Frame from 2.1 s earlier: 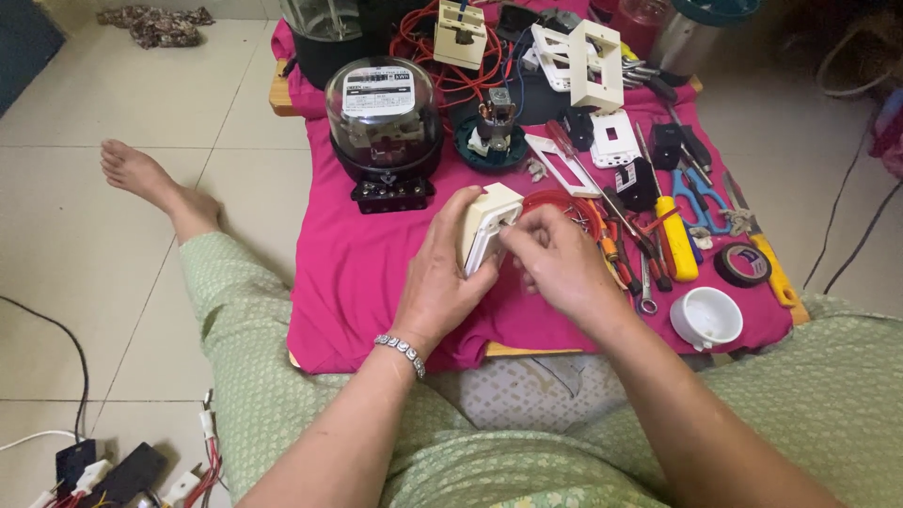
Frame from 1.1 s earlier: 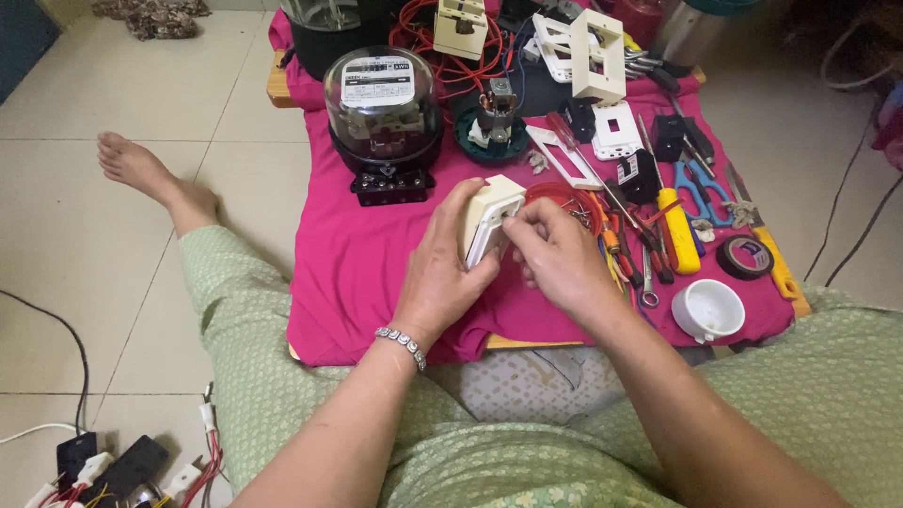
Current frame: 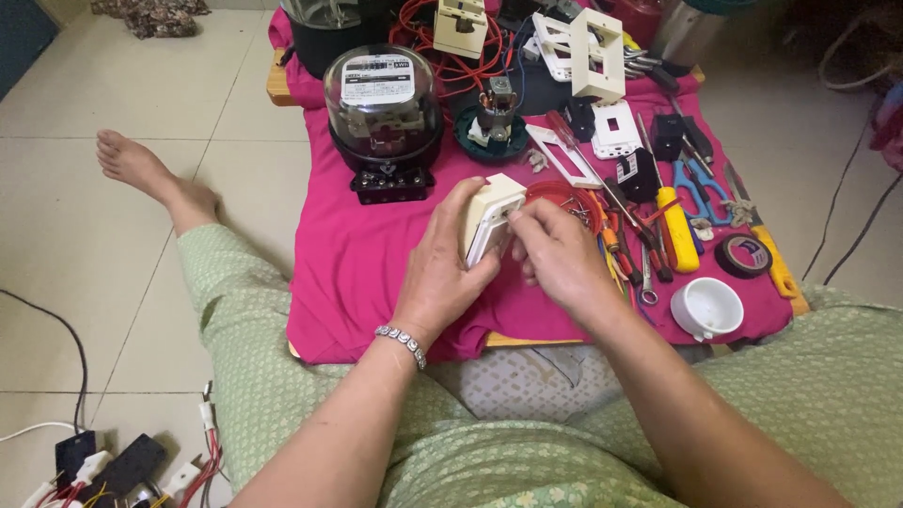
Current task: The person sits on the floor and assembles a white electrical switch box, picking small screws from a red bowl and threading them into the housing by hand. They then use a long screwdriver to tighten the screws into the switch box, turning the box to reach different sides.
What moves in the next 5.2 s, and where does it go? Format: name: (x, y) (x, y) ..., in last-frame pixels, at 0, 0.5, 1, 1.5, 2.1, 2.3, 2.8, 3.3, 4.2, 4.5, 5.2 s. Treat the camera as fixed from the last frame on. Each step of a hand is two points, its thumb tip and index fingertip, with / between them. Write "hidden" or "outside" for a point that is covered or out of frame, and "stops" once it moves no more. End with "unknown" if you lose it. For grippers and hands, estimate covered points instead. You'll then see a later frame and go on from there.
small metal screw: (506, 214) (503, 213) (510, 213) (502, 211) (505, 212) (508, 215) (504, 214) (506, 216) (508, 215) (506, 216) (448, 184)
right hand: (517, 215)/(509, 234) (511, 216)/(516, 235) (521, 214)/(512, 242) (511, 217)/(511, 239) (519, 213)/(515, 241) (519, 219)/(512, 243) (517, 213)/(516, 241) (515, 224)/(509, 254) (519, 221)/(514, 249) stops

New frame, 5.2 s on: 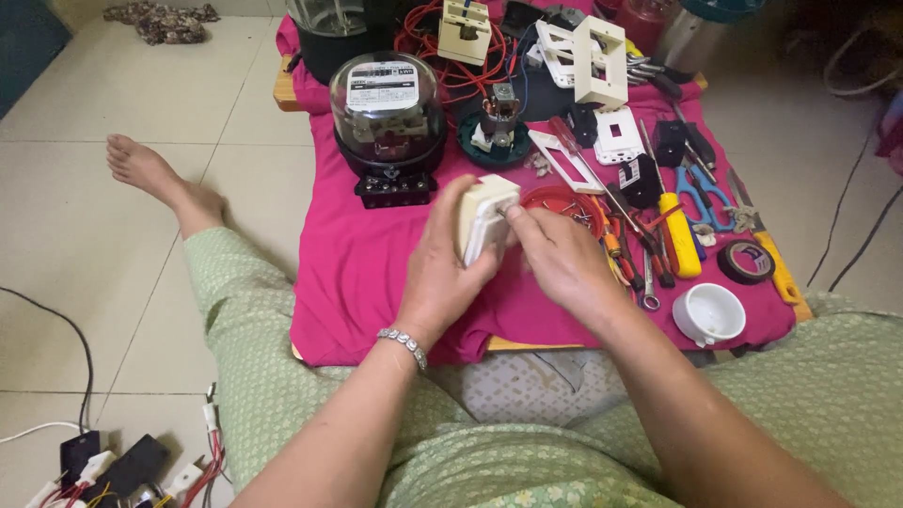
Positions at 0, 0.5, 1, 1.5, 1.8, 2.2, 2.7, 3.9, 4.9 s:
white electrical switch box: (484, 216) (435, 199) (455, 205) (499, 212) (503, 210) (501, 202) (504, 206) (492, 253) (471, 231)
small metal screw: (452, 188) (408, 164) (422, 180) (459, 210) (462, 215) (460, 213) (464, 219) (494, 295) (491, 268)
left hand: (496, 250)/(471, 173) (443, 186)/(368, 168) (453, 198)/(387, 184) (468, 217)/(437, 186) (473, 220)/(430, 173) (470, 217)/(432, 178) (478, 222)/(437, 186) (506, 241)/(475, 220) (479, 216)/(452, 212)
right hand: (517, 212)/(517, 252) (485, 236)/(486, 247) (497, 235)/(500, 233) (546, 212)/(547, 206) (548, 209)/(553, 191) (541, 213)/(550, 192) (544, 213)/(552, 192) (507, 241)/(512, 220) (598, 246)/(574, 240)

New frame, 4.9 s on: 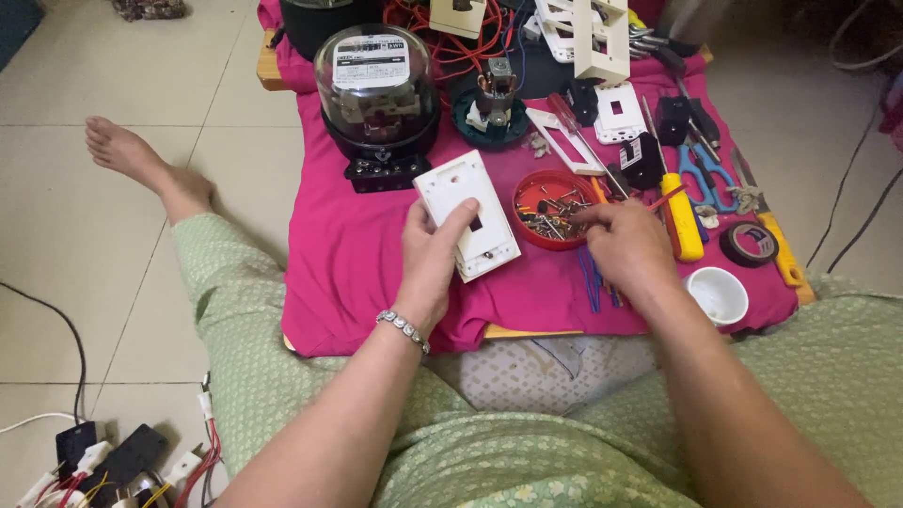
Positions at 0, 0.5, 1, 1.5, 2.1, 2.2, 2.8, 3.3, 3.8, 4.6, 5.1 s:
white electrical switch box: (467, 216) (470, 211) (469, 213) (468, 211) (469, 213) (469, 214) (481, 204) (478, 205) (477, 194) stops
small metal screw: hidden hidden hidden hidden (565, 187) (562, 185) (502, 169) (494, 179) (494, 185) (495, 194) (494, 196)
left hand: (476, 200)/(447, 195) (478, 197)/(450, 192) (477, 200)/(453, 192) (476, 201)/(451, 193) (480, 199)/(451, 193) (482, 201)/(451, 195) (511, 205)/(465, 180) (510, 207)/(465, 180) (509, 205)/(461, 171) (506, 222)/(463, 182) (502, 223)/(462, 180)
right hand: (599, 230)/(574, 224) (596, 206)/(573, 198) (566, 199)/(555, 192) (564, 199)/(561, 193) (579, 183)/(574, 170) (572, 184)/(567, 171) (516, 170)/(519, 164) (506, 191)/(506, 181) (502, 201)/(506, 191) (507, 193)/(503, 220) (503, 210)/(508, 225)

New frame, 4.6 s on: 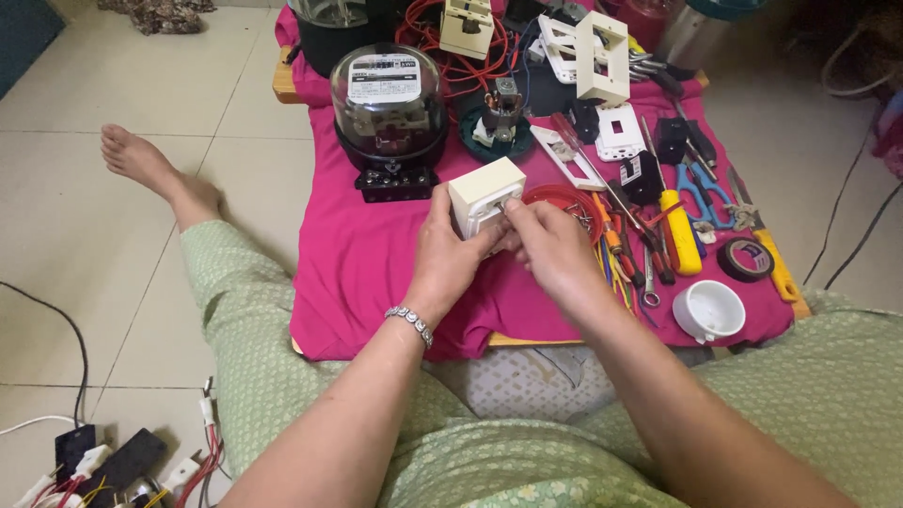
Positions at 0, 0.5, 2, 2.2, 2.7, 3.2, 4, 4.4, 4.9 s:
small metal screw: (499, 205) (499, 207) (471, 187) (472, 188) (473, 189) (497, 205) stops
left hand: (510, 232)/(469, 193) (506, 233)/(468, 191) (491, 207)/(465, 190) (493, 209)/(466, 192) (496, 212)/(464, 191) (505, 226)/(470, 194) (511, 234)/(474, 200) stops
right hand: (511, 205)/(506, 230) (507, 220)/(512, 235) (494, 231)/(510, 191) (497, 229)/(509, 191) (497, 230)/(509, 190) (496, 221)/(510, 224) (508, 215)/(497, 244) stops

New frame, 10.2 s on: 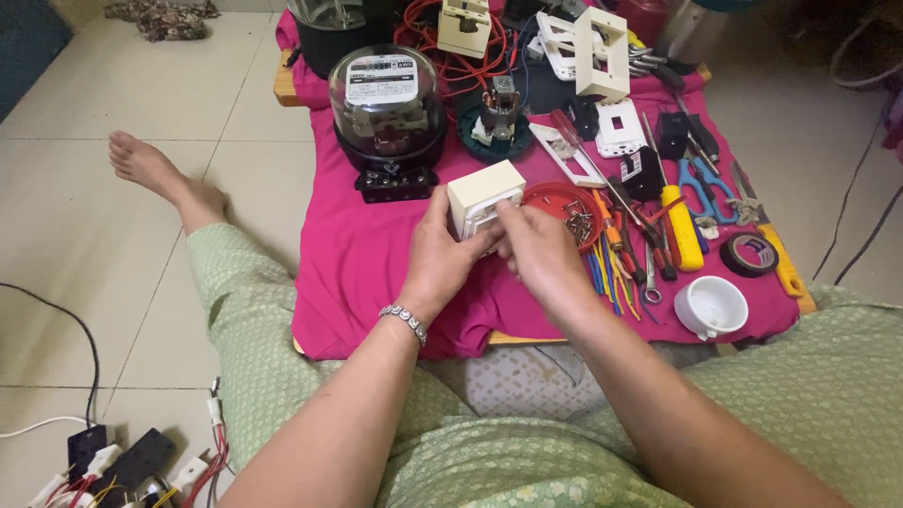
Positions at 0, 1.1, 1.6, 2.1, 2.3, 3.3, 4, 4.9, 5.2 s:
white electrical switch box: (485, 205) (487, 204) (488, 204) (489, 204) (486, 203) (492, 189) (489, 190) (487, 191) (483, 180)
small metal screw: (497, 209) (498, 209) (499, 208) (501, 209) (499, 206) (503, 193) (500, 194) (499, 191) (495, 177)
long red-handled screwdriver: (598, 171) (598, 171) (598, 171) (598, 171) (598, 171) (612, 126) (612, 260) (547, 208) (557, 190)
left hand: (511, 234)/(473, 201) (508, 235)/(474, 199) (508, 233)/(474, 200) (521, 230)/(478, 199) (510, 233)/(475, 196) (515, 218)/(481, 180) (512, 220)/(479, 181) (511, 218)/(476, 179) (508, 201)/(473, 163)
right hand: (508, 209)/(497, 237) (501, 213)/(496, 236) (509, 211)/(508, 231) (526, 191)/(502, 236) (619, 204)/(619, 200) (610, 178)/(603, 178) (601, 182)/(583, 162) (538, 233)/(538, 216) (570, 224)/(554, 208)

